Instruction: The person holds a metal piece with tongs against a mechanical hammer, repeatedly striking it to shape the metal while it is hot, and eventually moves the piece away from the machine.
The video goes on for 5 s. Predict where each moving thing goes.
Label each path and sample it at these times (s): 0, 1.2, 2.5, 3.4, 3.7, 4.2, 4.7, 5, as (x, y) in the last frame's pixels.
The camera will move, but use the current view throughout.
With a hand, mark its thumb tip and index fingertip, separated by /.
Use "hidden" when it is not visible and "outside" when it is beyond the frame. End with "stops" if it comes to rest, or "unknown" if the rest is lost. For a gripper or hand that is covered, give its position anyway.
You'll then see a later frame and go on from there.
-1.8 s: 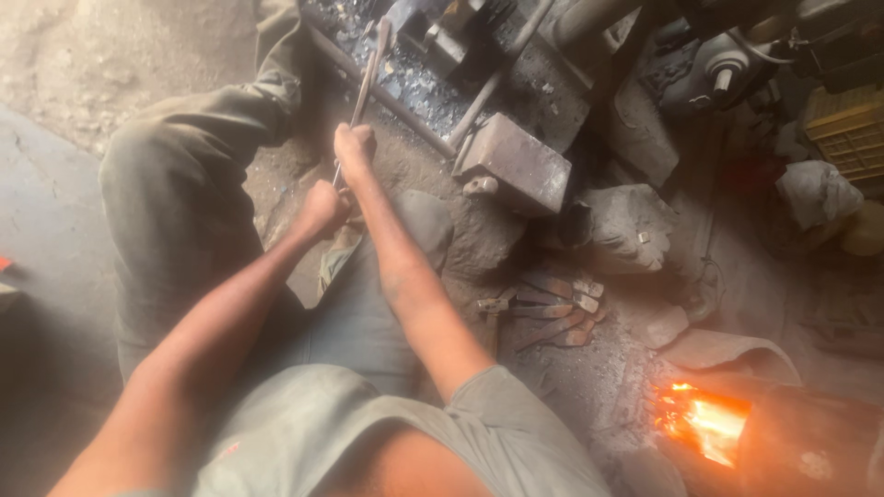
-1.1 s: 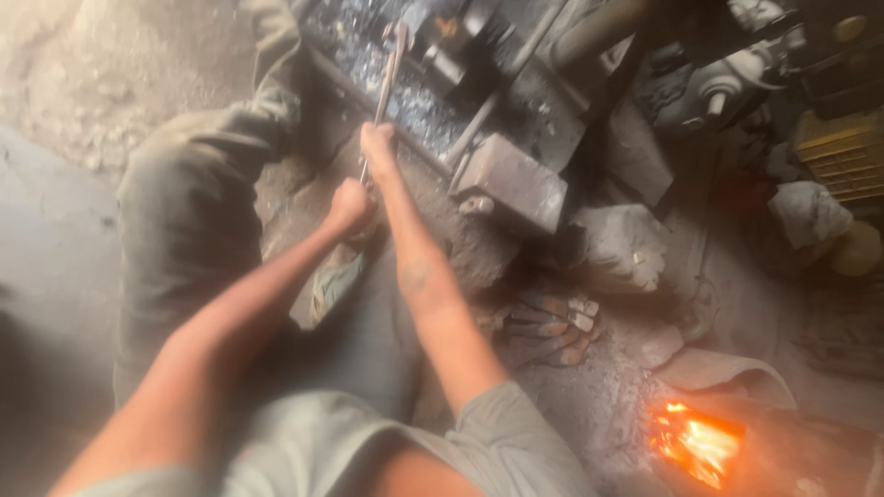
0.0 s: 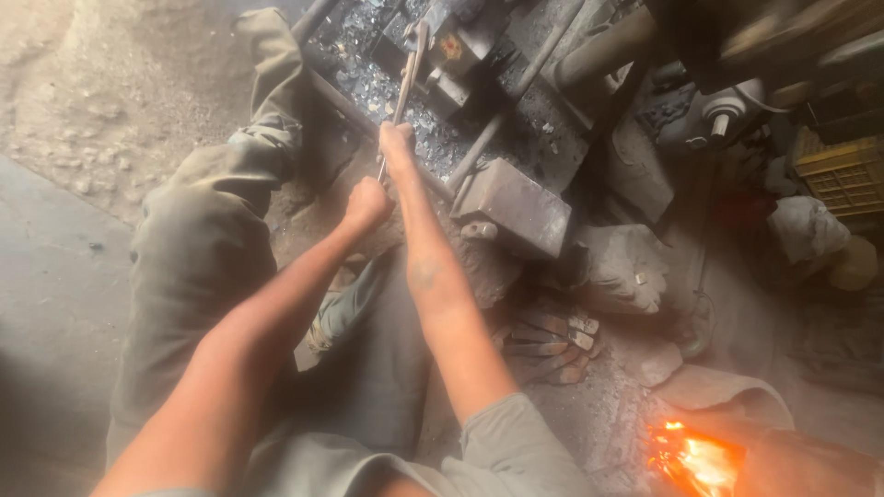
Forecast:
long metal tongs: (401, 105) (402, 120) (384, 186) (420, 262) (418, 265) (400, 267) (393, 272) (390, 274)
flat metal blade: (434, 11) (446, 13) (454, 64) (506, 194) (498, 204) (480, 188) (470, 185) (465, 190)
left hand: (387, 194)/(381, 194) (383, 207)/(375, 206) (367, 270)/(361, 274) (390, 309)/(384, 323) (391, 313)/(383, 327) (359, 321)/(353, 327) (343, 327)/(334, 324) (346, 325)/(330, 338)
right hand: (387, 124)/(382, 136) (388, 133)/(384, 144) (369, 203)/(362, 218) (400, 246)/(393, 261) (403, 250)/(393, 256) (387, 260)/(377, 268) (375, 271)/(367, 279) (378, 265)/(365, 275)

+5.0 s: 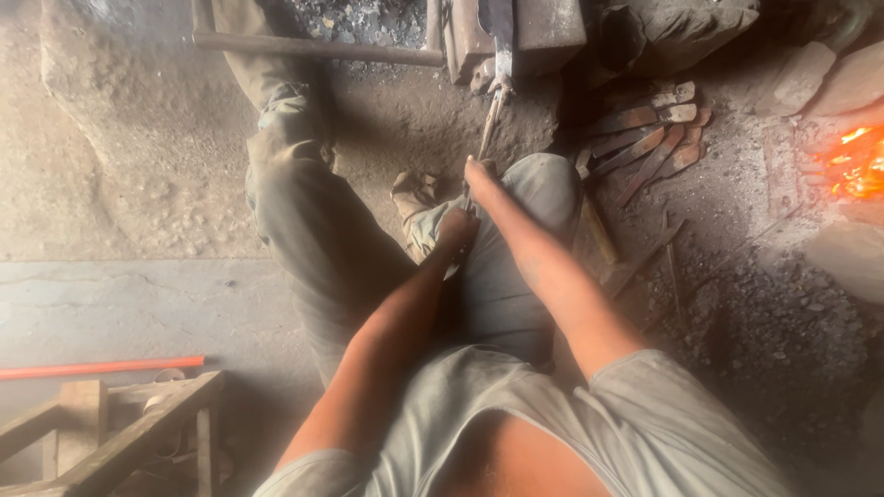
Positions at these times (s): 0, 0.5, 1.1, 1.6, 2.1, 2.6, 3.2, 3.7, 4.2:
long metal tongs: (482, 152) (477, 154) (481, 146) (449, 73) outside outside outside outside outside
flat metal blade: (499, 25) (507, 22) (501, 20) outside outside outside outside outside outside
left hand: (474, 213)/(469, 230) (470, 207)/(465, 228) (474, 201)/(467, 217) (446, 131)/(439, 162) (369, 44)/(367, 66) (351, 24)/(356, 48) (351, 16)/(353, 48) (357, 18)/(357, 50) (360, 44)/(368, 58)
right hand: (468, 152)/(464, 166) (466, 156)/(462, 168) (468, 146)/(465, 163) (440, 66)/(439, 88) outside outside outside outside outside

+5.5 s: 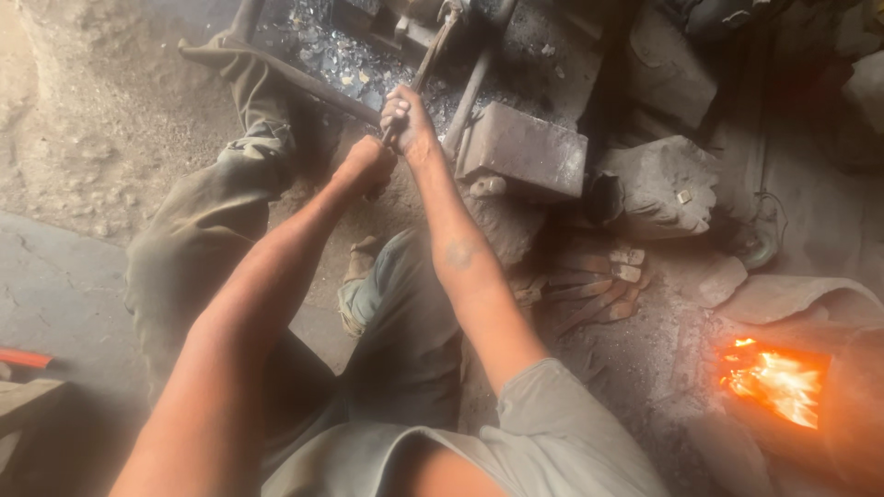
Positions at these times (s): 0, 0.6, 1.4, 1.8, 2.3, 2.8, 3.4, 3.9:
long metal tongs: (414, 87) (422, 92) (424, 110) (419, 120) (415, 120) (411, 138) (407, 144) (403, 145)
flat metal blade: (460, 4) (475, 5) (472, 11) (464, 19) (454, 22) (455, 22) (447, 31) (447, 15)
left hand: (386, 158)/(387, 176) (389, 167)/(388, 182) (394, 190)/(389, 202) (394, 195)/(395, 207) (392, 213)/(389, 218) (394, 217)/(395, 228) (396, 225)/(395, 235) (394, 233)/(390, 240)
right hand: (395, 92)/(404, 102) (396, 99)/(405, 110) (396, 121)/(404, 130) (394, 125)/(399, 134) (390, 135)/(393, 143) (387, 151)/(392, 159) (384, 161)/(392, 168) (380, 163)/(385, 169)

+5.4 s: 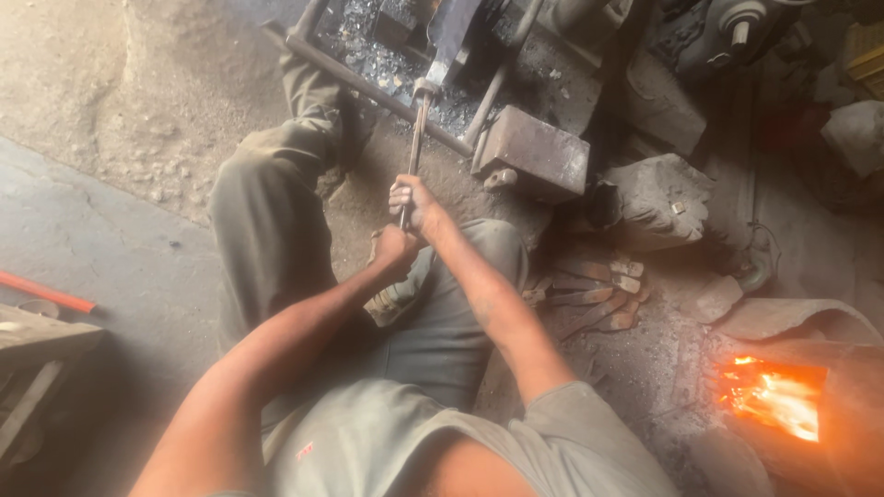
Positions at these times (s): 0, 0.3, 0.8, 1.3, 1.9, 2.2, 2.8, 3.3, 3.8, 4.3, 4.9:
long metal tongs: (414, 157) (420, 164) (445, 213) (446, 215) (443, 223) (446, 223) (455, 216) (436, 124) (421, 47) (420, 55) (425, 91)
flat metal blade: (453, 28) (451, 28) (530, 147) (526, 155) (517, 167) (522, 167) (541, 159) (496, 64) outside outside outside
left hand: (412, 238)/(413, 248) (417, 242)/(418, 253) (403, 258)/(397, 254) (410, 270)/(397, 255) (403, 259)/(400, 254) (406, 265)/(395, 259) (412, 268)/(407, 275) (425, 205)/(417, 216) (426, 121)/(418, 136) (423, 128)/(416, 136) (422, 172)/(417, 177)
right hand: (393, 180)/(399, 187) (403, 184)/(407, 191) (431, 204)/(425, 215) (422, 210)/(421, 226) (423, 227)/(416, 231) (429, 223)/(428, 236) (437, 215)/(428, 233) (418, 134)/(416, 161) (408, 64)/(410, 86) (406, 62)/(410, 84) (410, 105)/(408, 124)

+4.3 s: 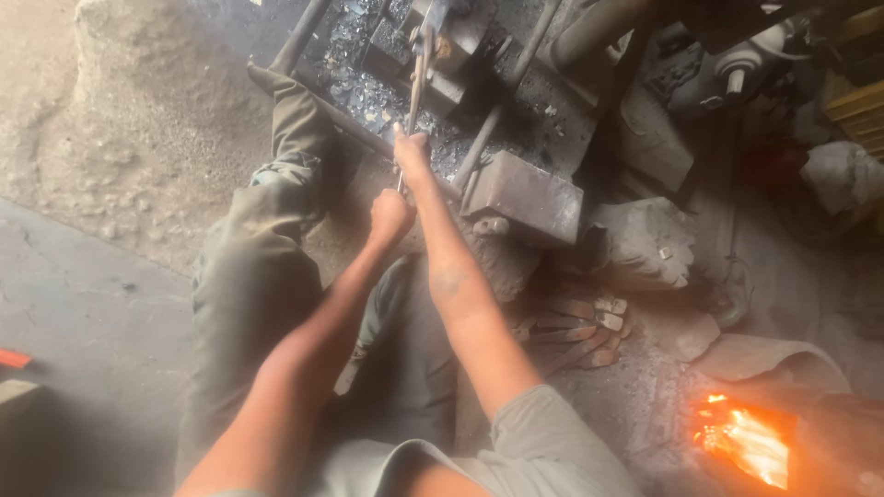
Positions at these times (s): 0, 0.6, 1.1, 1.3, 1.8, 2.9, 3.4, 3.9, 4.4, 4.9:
long metal tongs: (412, 116) (415, 158) (416, 189) (417, 194) (417, 199) (412, 166) (417, 143) (426, 133) (417, 150) (404, 185)
flat metal blade: (441, 8) (459, 41) (472, 68) (473, 71) (467, 67) (425, 69) (429, 55) (446, 42) (447, 43) (455, 61)
left hand: (410, 198)/(402, 202) (406, 248)/(400, 250) (407, 274)/(401, 280) (406, 283)/(401, 284) (414, 285)/(407, 286) (414, 260)/(411, 259) (417, 235)/(414, 235) (420, 228)/(414, 226) (411, 247)/(407, 246) (399, 278)/(395, 279)
right hand: (396, 121)/(398, 142) (397, 169)/(394, 188) (399, 201)/(396, 221) (399, 209)/(397, 228) (399, 214)/(396, 233) (401, 184)/(402, 196) (404, 162)/(405, 170) (412, 155)/(413, 163) (403, 168)/(402, 178) (391, 205)/(390, 221)

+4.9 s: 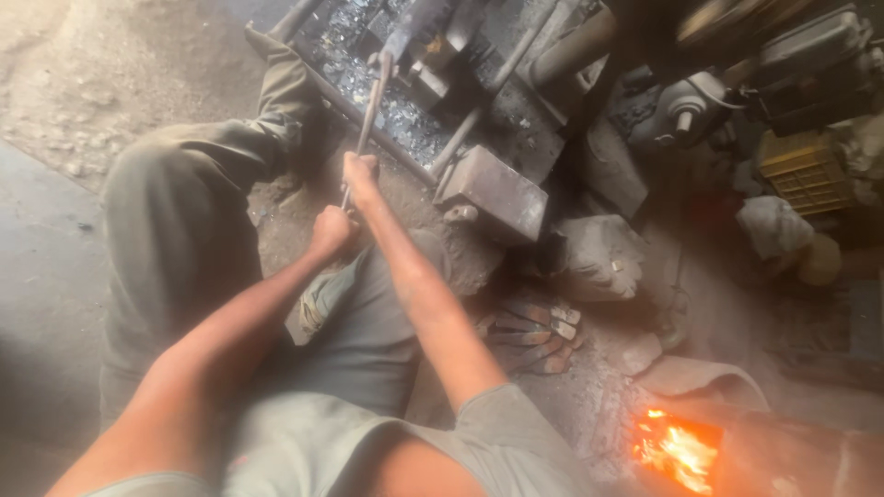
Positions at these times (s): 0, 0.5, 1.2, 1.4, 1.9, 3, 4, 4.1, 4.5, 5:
long metal tongs: (365, 134) (353, 146) (342, 145) (347, 136) (338, 137) (336, 153) (414, 253) (414, 249) (390, 224) (400, 234)
flat metal blade: (420, 19) (405, 38) (394, 35) (385, 52) (385, 42) (418, 34) (515, 205) (521, 211) (503, 176) (522, 204)
left hand: (351, 223)/(347, 226) (342, 235)/(337, 244) (332, 234)/(326, 233) (339, 238)/(322, 242) (319, 233)/(315, 240) (309, 245)/(307, 251) (362, 281)/(353, 276) (365, 210)/(358, 202) (326, 121)/(327, 119) (372, 125)/(363, 123)
right hand: (351, 156)/(348, 171) (338, 165)/(333, 180) (326, 164)/(322, 182) (329, 163)/(324, 182) (322, 162)/(318, 179) (317, 173)/(310, 187) (399, 251)/(391, 255) (400, 248)/(390, 254) (374, 227)/(367, 238) (385, 232)/(376, 242)

